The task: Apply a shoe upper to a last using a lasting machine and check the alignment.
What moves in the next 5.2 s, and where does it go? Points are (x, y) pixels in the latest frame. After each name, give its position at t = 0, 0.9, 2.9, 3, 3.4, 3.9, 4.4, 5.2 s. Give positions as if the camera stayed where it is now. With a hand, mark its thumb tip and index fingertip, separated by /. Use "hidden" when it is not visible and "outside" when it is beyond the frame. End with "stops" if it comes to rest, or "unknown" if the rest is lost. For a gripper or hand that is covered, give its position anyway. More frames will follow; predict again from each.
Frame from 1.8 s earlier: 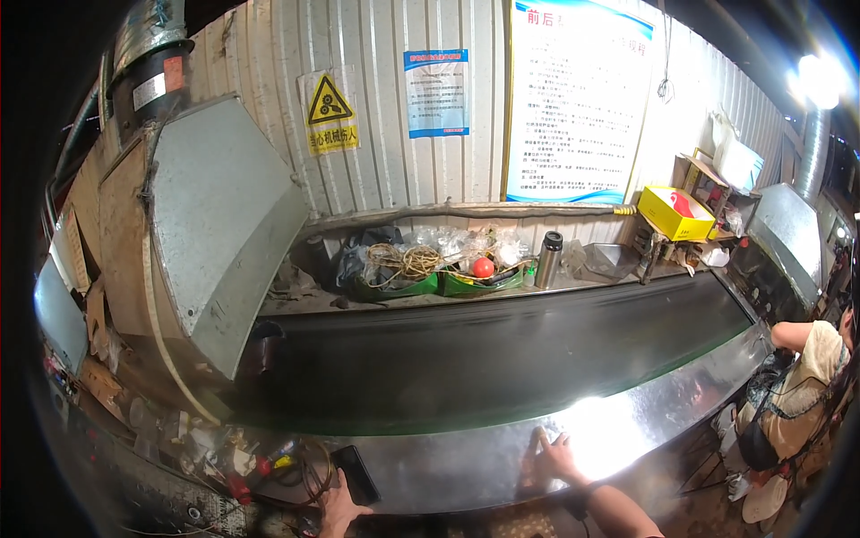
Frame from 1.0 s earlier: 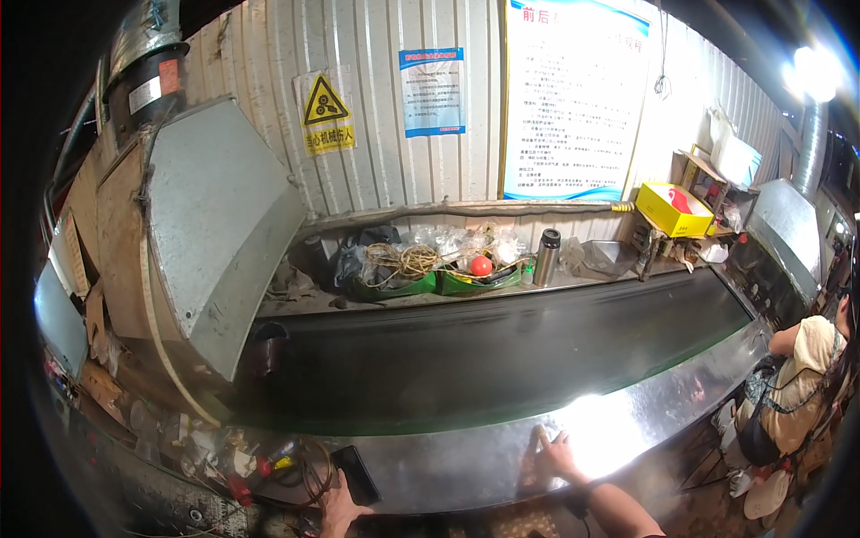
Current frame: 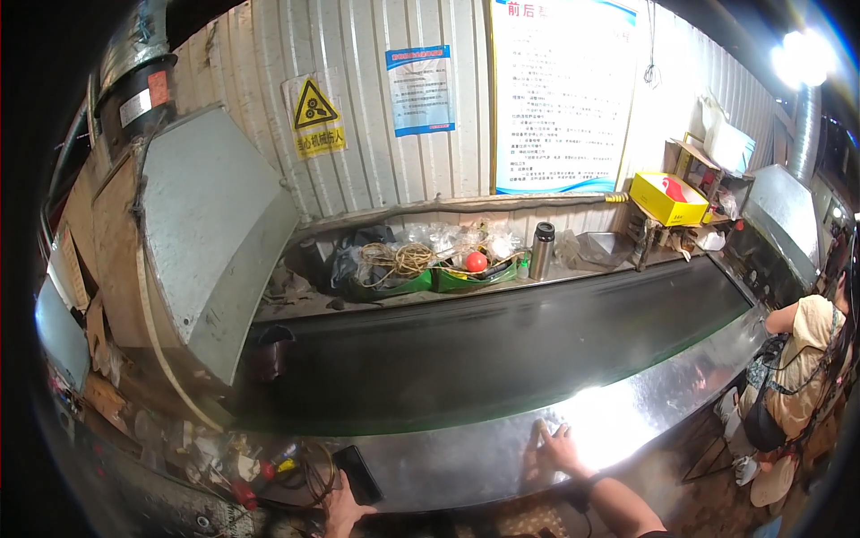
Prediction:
dark brown leather shoe upper: (273, 354) (273, 354) (454, 420) (470, 425) (509, 438) (495, 467) (442, 465) (444, 494)
pale green shoe last: hidden (242, 357) (280, 367) (298, 366) (400, 428) (439, 457) (465, 501) (491, 524)
left hand: (375, 513)/(336, 472) (374, 515)/(339, 474) (287, 419)/(272, 390) (299, 410)/(288, 381) (438, 483)/(444, 469) (427, 438)/(444, 446) (412, 421)/(408, 430) (408, 462)/(403, 464)
right hand: (538, 471)/(543, 425) (535, 464)/(546, 428) (497, 412)/(508, 404) (506, 417)/(513, 410) (567, 461)/(567, 446) (552, 486)/(551, 471) (477, 526)/(495, 480) (509, 534)/(503, 487)

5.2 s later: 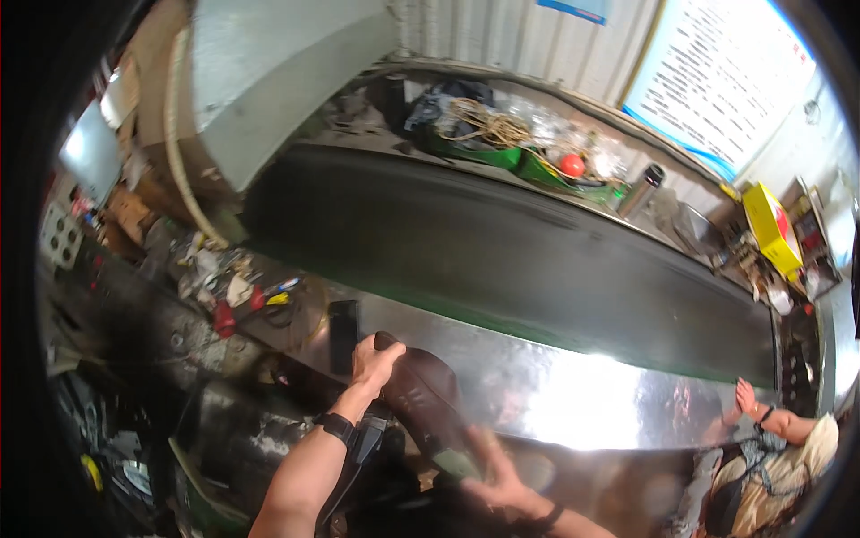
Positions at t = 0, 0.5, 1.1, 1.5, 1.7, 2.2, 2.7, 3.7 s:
dark brown leather shoe upper: (421, 397) (291, 454) (185, 516) (169, 484) (167, 480) (180, 474) (185, 474) (194, 465)
pale green shoe last: (451, 457) (368, 518) outside (202, 509) (198, 505) (222, 504) (232, 508) (249, 498)
left hand: (401, 347)/(395, 346) (218, 422)/(215, 416) outside/(176, 532) (172, 520)/(170, 508) (172, 513)/(170, 503) (181, 505)/(179, 495) (183, 502)/(182, 497) outside
right hand: (462, 475)/(484, 421) (308, 454)/(304, 423) (190, 514)/(191, 514) (176, 490)/(175, 487) (170, 486)/(167, 480) (178, 473)/(179, 466) (178, 465)/(177, 456) (203, 426)/(213, 416)

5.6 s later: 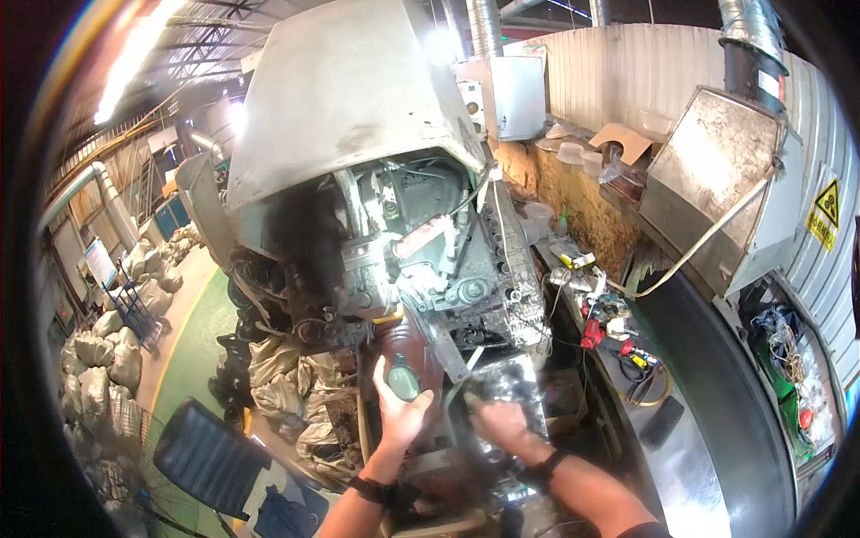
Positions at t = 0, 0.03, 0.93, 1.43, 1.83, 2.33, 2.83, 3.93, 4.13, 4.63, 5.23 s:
dark brown leather shoe upper: (403, 356) (404, 356) (407, 359) (410, 360) (413, 359) (411, 359) (409, 386) outside hidden hidden hidden
pale green shoe last: (403, 383) (404, 383) (404, 389) (408, 390) (417, 399) (422, 392) (464, 416) outside hidden hidden hidden
left hand: (429, 394)/(384, 357) (428, 394)/(384, 357) (428, 406)/(381, 368) (431, 407)/(382, 368) (381, 405)/(373, 388) (371, 396)/(370, 388) (371, 360)/(372, 341) (713, 523)/(726, 513) unknown
right hand: (474, 417)/(469, 395) (474, 417)/(469, 395) (473, 412)/(474, 401) (477, 413)/(475, 398) (453, 398)/(461, 372) (404, 412)/(447, 356) (436, 449)/(465, 383) outside unknown

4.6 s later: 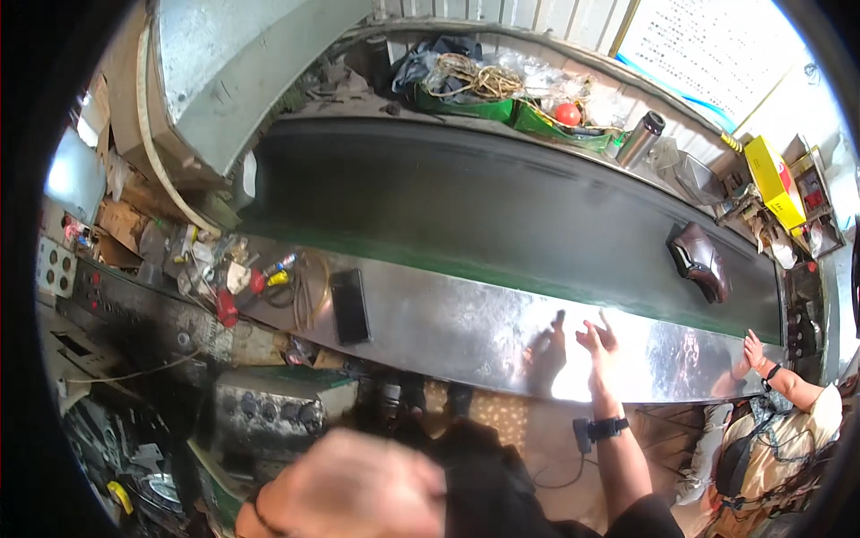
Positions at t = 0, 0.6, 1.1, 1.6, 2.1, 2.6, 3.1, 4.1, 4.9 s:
left hand: (410, 506)/(441, 512) (377, 364)/(348, 316) (359, 355)/(331, 321) (360, 344)/(331, 306) (353, 340)/(327, 296) (351, 338)/(333, 283) (349, 342)/(330, 284) (360, 338)/(344, 286) (358, 351)/(329, 305)
right hand: (591, 327)/(601, 311) (548, 384)/(560, 351) (522, 380)/(545, 334) (531, 369)/(544, 330) (544, 360)/(573, 323) (557, 377)/(595, 329) (553, 379)/(594, 324) (551, 373)/(588, 320) (563, 391)/(604, 337)

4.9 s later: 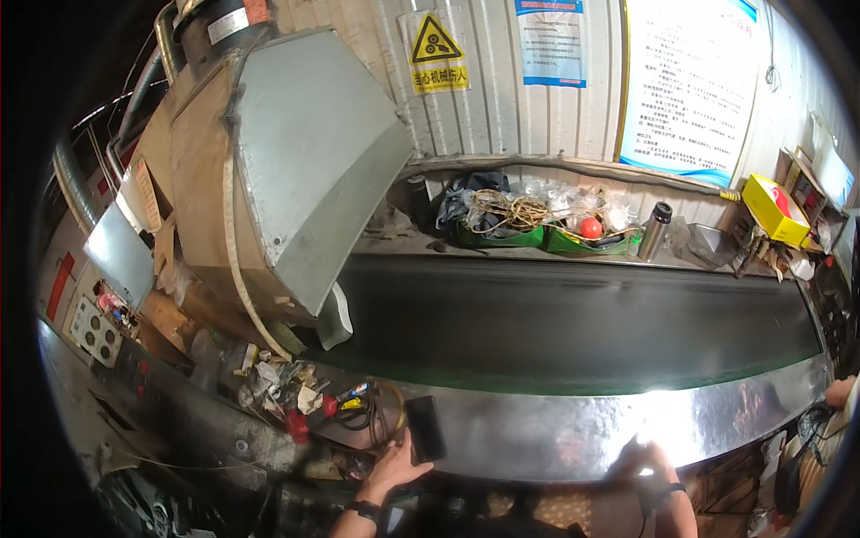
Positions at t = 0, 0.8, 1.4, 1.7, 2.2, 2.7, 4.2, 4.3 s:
pale green shoe last: (333, 317) (344, 305) (393, 324) (393, 324) (409, 316) (468, 357) (549, 510) (552, 509)
dark brown leather shoe upper: hidden hidden hidden hidden (540, 381) (610, 409) (528, 459) (532, 460)
left hand: (432, 466)/(401, 428) (347, 333)/(330, 322) (337, 288)/(328, 283) (328, 298)/(318, 290) (413, 349)/(385, 314) (458, 397)/(472, 363) (520, 411)/(494, 411) (525, 413)/(495, 410)
right hand: (624, 473)/(653, 416) (642, 443)/(658, 413) (602, 394)/(622, 361) (534, 389)/(547, 358) (569, 392)/(585, 384) (644, 447)/(647, 429) (543, 526)/(569, 482) (542, 526)/(569, 483)

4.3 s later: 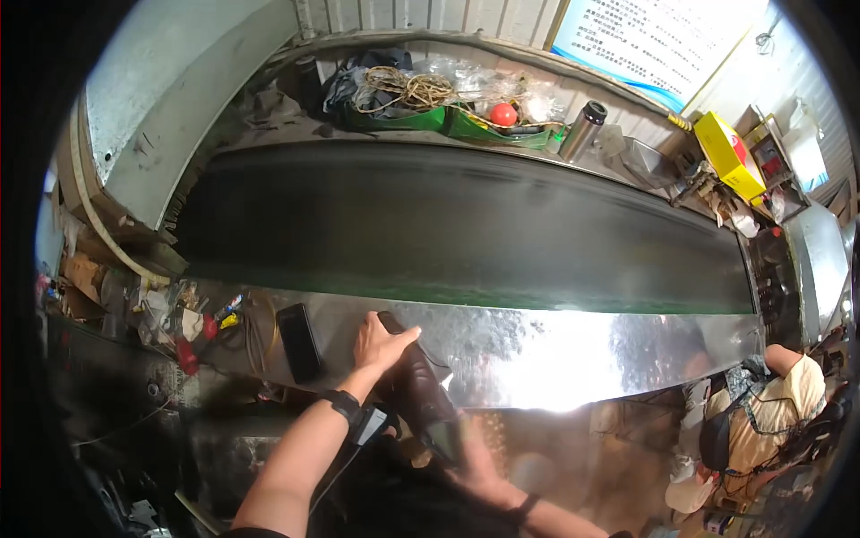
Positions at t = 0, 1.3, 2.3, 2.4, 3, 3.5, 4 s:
pale green shoe last: (445, 438) outside outside outside outside outside (285, 526)
dark brown leather shoe upper: (415, 382) outside (201, 524) (204, 522) (216, 520) (217, 523) (221, 513)
right hand: (434, 461)/(458, 412) outside (186, 536)/(186, 520) (186, 534)/(185, 517) (185, 526)/(187, 500) (183, 532)/(190, 508) (230, 447)/(233, 421)

